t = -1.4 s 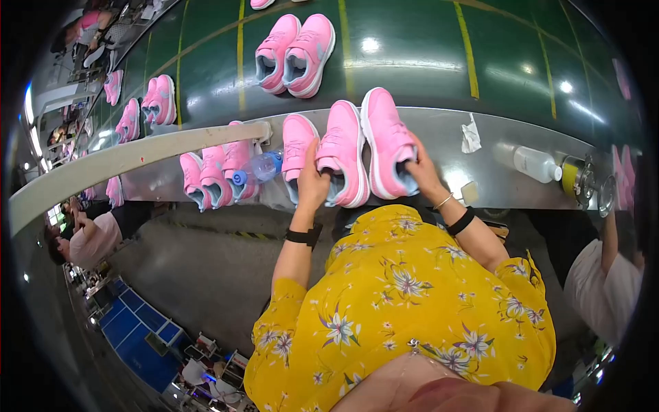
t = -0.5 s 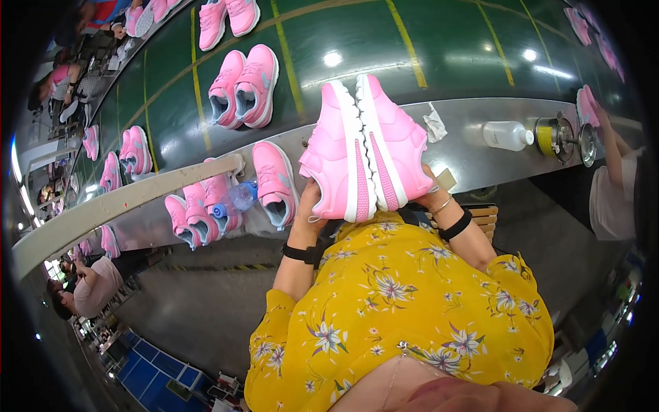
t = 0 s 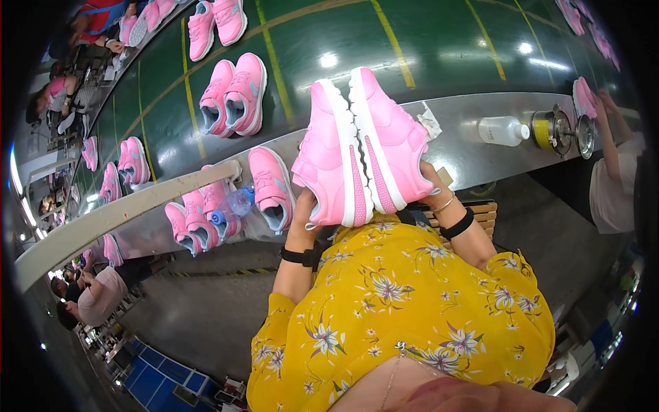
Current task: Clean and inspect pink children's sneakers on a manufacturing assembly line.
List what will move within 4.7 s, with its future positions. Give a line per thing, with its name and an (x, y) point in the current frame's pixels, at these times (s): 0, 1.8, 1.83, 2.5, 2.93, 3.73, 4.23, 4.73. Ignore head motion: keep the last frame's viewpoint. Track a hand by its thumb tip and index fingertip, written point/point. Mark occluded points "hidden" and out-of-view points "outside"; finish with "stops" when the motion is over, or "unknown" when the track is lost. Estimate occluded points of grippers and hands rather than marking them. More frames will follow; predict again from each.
pink children's sneaker: (389, 142) (362, 147) (363, 149) (365, 152) (368, 149) (371, 152) stops
white cleaning cloth: (429, 123) (434, 120) (433, 120) (410, 155) (396, 146) (380, 120) (382, 124) (388, 126)
left hand: (314, 178)/(331, 165) (359, 126)/(347, 141) (358, 125)/(346, 141) (360, 126)/(350, 140) (366, 125)/(356, 138) (368, 126)/(357, 140) stops
right hand: (396, 181)/(389, 156) (435, 138)/(437, 128) (433, 135)/(435, 126) (409, 155)/(408, 152) (393, 151)/(394, 150) (381, 127)/(381, 126) stops

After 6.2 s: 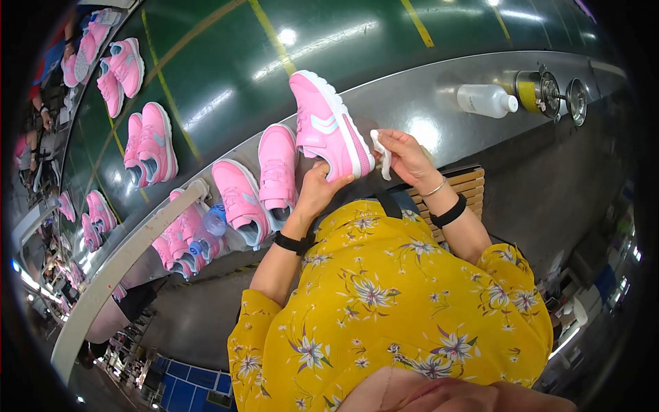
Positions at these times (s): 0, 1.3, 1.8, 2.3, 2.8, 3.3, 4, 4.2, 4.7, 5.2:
pink children's sneaker: (328, 126) (346, 116) (355, 112) stops
pink children's sneaker: (277, 173) (277, 173) (281, 170) (292, 185) (281, 192) (266, 191) (270, 164) (272, 164) (279, 165) (289, 169)
white cleaning cloth: (382, 153) (317, 67) (414, 107) (416, 131) (409, 134) (406, 130) (399, 162) (399, 162) (404, 126) (342, 114)
left hand: (349, 177)/(343, 167) (376, 170)/(362, 160) (294, 178)/(262, 151) (282, 179)/(261, 154) (275, 186)/(253, 159) (281, 193)/(242, 154) (291, 182)/(248, 138) (289, 180)/(251, 139) (289, 171)/(257, 141) (293, 167)/(266, 154)
right hand: (380, 136)/(372, 134) (330, 63)/(331, 61) (427, 87)/(421, 80) (415, 108)/(413, 105) (410, 117)/(411, 113) (410, 111)/(410, 106) (378, 107)/(373, 100) (367, 113)/(363, 106) (408, 130)/(409, 119) (360, 117)/(356, 107)

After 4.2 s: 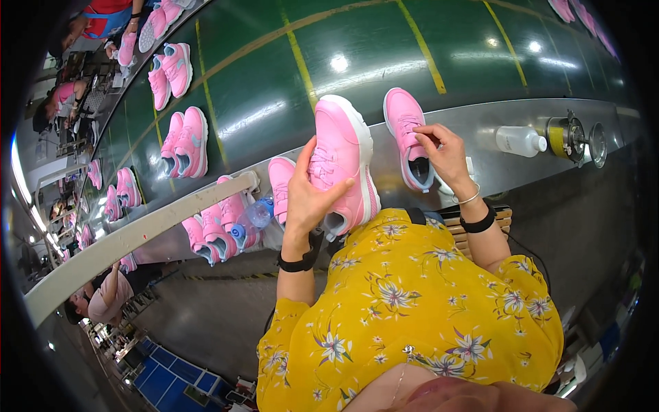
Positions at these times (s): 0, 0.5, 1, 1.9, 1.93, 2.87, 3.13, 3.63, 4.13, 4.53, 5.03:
pink children's sneaker: (343, 163) (344, 168) (344, 178) (346, 177) (346, 177) (345, 175) (340, 158) (355, 188) (351, 186) (351, 181) (348, 179)
white cleaning cloth: (453, 180) (449, 155) (407, 132) (347, 139) (347, 139) (367, 174) (382, 171) (400, 185) (391, 182) (368, 169) (362, 171)
left hand: (350, 183)/(319, 139) (348, 176)/(320, 144) (345, 176)/(319, 161) (356, 180)/(323, 159) (356, 180)/(324, 159) (352, 177)/(322, 158) (349, 185)/(317, 147) (359, 209)/(375, 200) (365, 210)/(380, 201) (375, 214)/(386, 200) (378, 213)/(388, 203)
right hand: (421, 137)/(419, 130) (450, 160)/(452, 151) (415, 140)/(413, 130) (356, 145)/(351, 142) (355, 142)/(350, 139) (373, 175)/(375, 175) (389, 174)/(388, 174) (399, 179)/(394, 180) (394, 185)/(390, 179) (373, 170)/(367, 167) (365, 171)/(354, 168)

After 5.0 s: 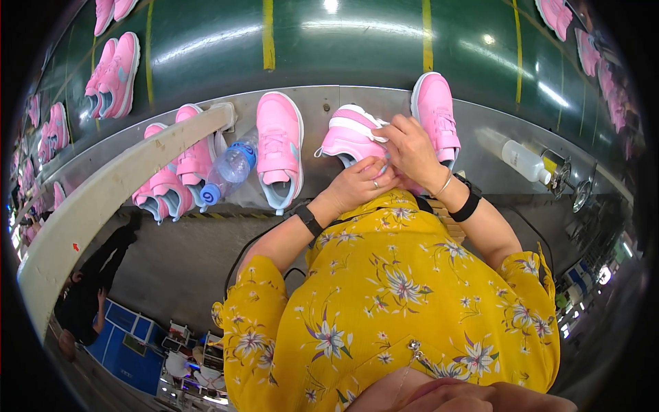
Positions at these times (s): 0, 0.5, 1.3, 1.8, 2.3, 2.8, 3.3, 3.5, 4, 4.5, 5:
pink children's sneaker: (437, 118) (437, 118) (437, 118) (437, 118) (435, 123) (448, 137) outside (462, 18) stops
pink children's sneaker: (360, 141) (357, 137) (375, 161) (416, 159) (393, 138) (414, 134) outside outside stops
pink children's sneaker: (279, 149) (279, 149) (279, 149) (279, 149) (279, 149) (279, 149) (279, 149) (279, 149) (282, 139) (379, 111) (403, 113)
pink children's sneaker: (197, 154) (197, 154) (197, 154) (197, 154) (197, 154) (197, 154) (197, 154) (197, 154) (176, 188) (274, 179) (357, 133)
white cleaning cloth: (379, 136) (380, 142) (390, 118) (482, 122) (479, 135) stops
left hand: (382, 185)/(398, 178) (382, 186)/(401, 178) (383, 179)/(401, 170) (391, 150)/(395, 114) (387, 120)/(365, 101) (355, 148)/(353, 137) (224, 208)/(211, 199) (221, 198)/(208, 188) (210, 226)/(202, 222) (302, 234)/(293, 236) (336, 169)/(323, 154)
right hand: (386, 139)/(375, 132) (386, 140)/(376, 134) (395, 122)/(396, 118) (495, 130)/(499, 122) (415, 181)/(406, 158) (433, 137)/(435, 123) (427, 18)/outside (394, 50)/(386, 33) (314, 191)/(297, 182) (392, 166)/(389, 157) (408, 158)/(424, 132)

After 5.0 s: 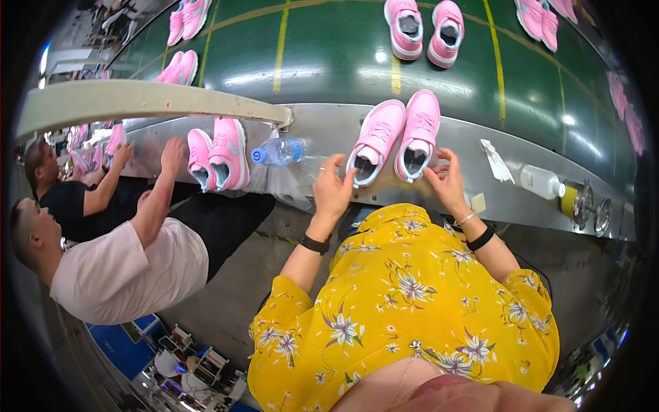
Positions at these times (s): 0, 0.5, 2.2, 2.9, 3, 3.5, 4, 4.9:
pink children's sneaker: (418, 134) (426, 144) (414, 129) (411, 133) (412, 134) (413, 140) (382, 163) (304, 204)
pink children's sneaker: (375, 142) (370, 144) (362, 135) (338, 132) stops
left hand: (357, 174)/(347, 159) (359, 167)/(355, 145) (358, 137)/(345, 126) (360, 141)/(372, 122) (381, 155)/(400, 136) (401, 170)/(409, 155) (385, 200)/(382, 186) (324, 245)/(319, 236)
right hand: (422, 173)/(436, 151) (436, 163)/(433, 148) (423, 133)/(430, 118) (435, 119)/(411, 121) (436, 119)/(411, 122) (438, 124)/(411, 130) (434, 159)/(426, 149) (359, 219)/(356, 215)

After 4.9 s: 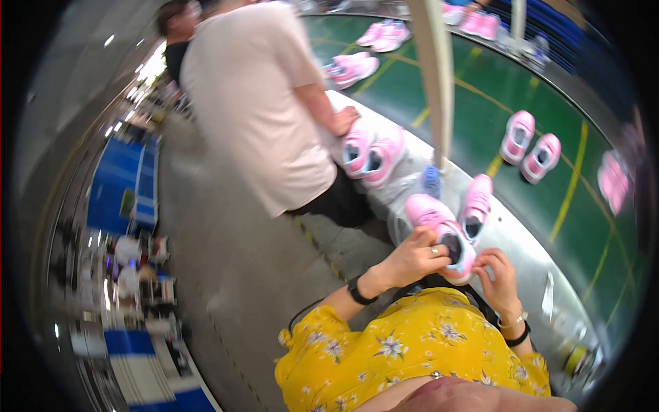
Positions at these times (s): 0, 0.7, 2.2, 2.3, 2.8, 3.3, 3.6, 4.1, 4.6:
pink children's sneaker: (443, 235) (447, 272) (511, 298) (506, 298) (483, 298) (482, 298) (483, 299) (481, 299) (476, 299)
white cleaning cloth: (548, 294) (548, 294) (548, 294) (548, 294) (549, 295) (544, 329) (557, 346) (573, 345) hidden
left hand: (439, 273)/(445, 263) (431, 291)/(433, 281) (500, 312)/(506, 305) (495, 311)/(501, 303) (485, 312)/(484, 309) (486, 312)/(485, 308) (487, 311)/(486, 307) (486, 310)/(484, 308) (475, 316)/(475, 317)
right hand: (476, 271)/(480, 266) (520, 304)/(518, 303) (572, 370)/(573, 377) (573, 371)/(572, 379) (541, 311)/(547, 308) (547, 326)/(548, 327) (558, 344)/(558, 343) (578, 338)/(583, 333) (573, 335)/(583, 332)

